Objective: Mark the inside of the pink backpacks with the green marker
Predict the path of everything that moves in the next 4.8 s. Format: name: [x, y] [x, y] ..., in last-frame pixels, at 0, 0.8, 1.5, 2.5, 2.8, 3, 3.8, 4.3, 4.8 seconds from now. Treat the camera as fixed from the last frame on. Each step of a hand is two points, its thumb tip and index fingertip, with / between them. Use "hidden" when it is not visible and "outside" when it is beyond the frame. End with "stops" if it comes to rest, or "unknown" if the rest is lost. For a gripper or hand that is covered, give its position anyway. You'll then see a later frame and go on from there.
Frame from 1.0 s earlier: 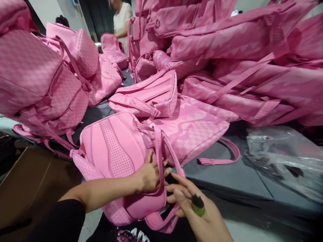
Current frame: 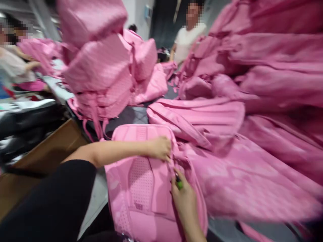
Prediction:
green marker: [179, 182] [205, 205] [205, 196] [204, 195] [196, 193] [190, 192] [178, 216] [172, 233] [185, 218]
pink backpack: [151, 182] [153, 171] [150, 162] [151, 160] [149, 161] [146, 163] [152, 211] [166, 229] [165, 212]
left hand: [170, 157]/[165, 152] [177, 173]/[176, 172] [174, 171]/[173, 175] [175, 171]/[174, 173] [171, 174]/[169, 175] [168, 173]/[166, 172] [165, 180]/[166, 183] [163, 186]/[188, 167] [166, 179]/[187, 168]
right hand: [174, 176]/[174, 169] [212, 199]/[195, 184] [188, 181]/[187, 181] [187, 180]/[185, 178] [180, 181]/[178, 180] [176, 183]/[175, 182] [172, 193]/[175, 185] [162, 211]/[163, 200] [174, 204]/[173, 194]

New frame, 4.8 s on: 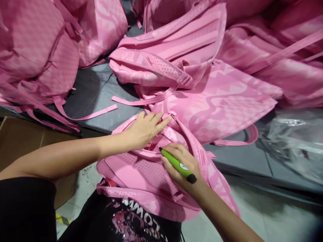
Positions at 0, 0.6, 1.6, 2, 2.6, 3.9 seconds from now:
green marker: [178, 165] [169, 155] [161, 157] [161, 154] [165, 156] [146, 154]
pink backpack: [159, 168] [161, 160] [163, 157] [164, 156] [168, 157] [174, 167]
left hand: [152, 137]/[170, 117] [153, 133]/[169, 115] [151, 130]/[168, 115] [152, 131]/[168, 114] [154, 132]/[169, 114] [132, 131]/[155, 116]
right hand: [165, 158]/[162, 150] [158, 154]/[158, 148] [156, 151]/[153, 146] [156, 151]/[154, 145] [159, 151]/[157, 144] [144, 151]/[141, 144]

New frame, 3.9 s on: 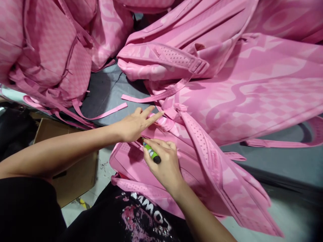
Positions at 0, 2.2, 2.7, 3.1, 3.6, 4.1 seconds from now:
green marker: [151, 153] outside outside outside [263, 190] [160, 151]
pink backpack: [184, 168] hidden hidden hidden [172, 197] [160, 166]
small black tag: hidden outside outside outside [194, 167] [149, 148]
right hand: [150, 149]/[146, 142] outside outside outside [207, 172]/[201, 165] [163, 150]/[159, 153]

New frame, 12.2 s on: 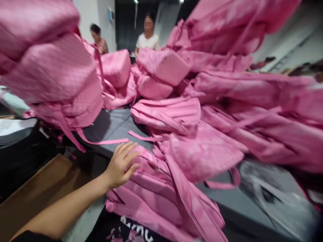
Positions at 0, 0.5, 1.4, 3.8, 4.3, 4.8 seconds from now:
green marker: [148, 182] outside [162, 202] hidden hidden [303, 87]
pink backpack: [164, 195] [172, 199] [168, 197] [125, 138] [127, 136] [128, 134]
pink backpack: [167, 116] [167, 116] [167, 116] [167, 116] [163, 124] [254, 118]
pink backpack: [204, 153] [204, 153] [204, 153] [218, 165] [224, 169] [224, 169]
left hand: [137, 166]/[142, 155] [159, 163]/[161, 163] [150, 168]/[161, 149] [127, 142]/[109, 134] unknown

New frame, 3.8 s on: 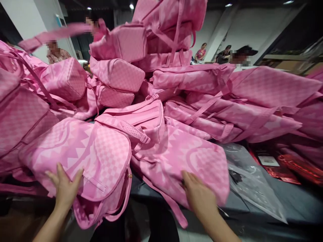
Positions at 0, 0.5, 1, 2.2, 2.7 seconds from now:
pink backpack: [83, 161] [87, 156] [91, 152] [69, 182] [69, 182]
pink backpack: [136, 122] [132, 124] [190, 102] [249, 75] outside
pink backpack: [184, 161] [183, 173] stops
right hand: [185, 178]/[181, 173] [146, 127]/[137, 119] [205, 72]/[206, 54] unknown

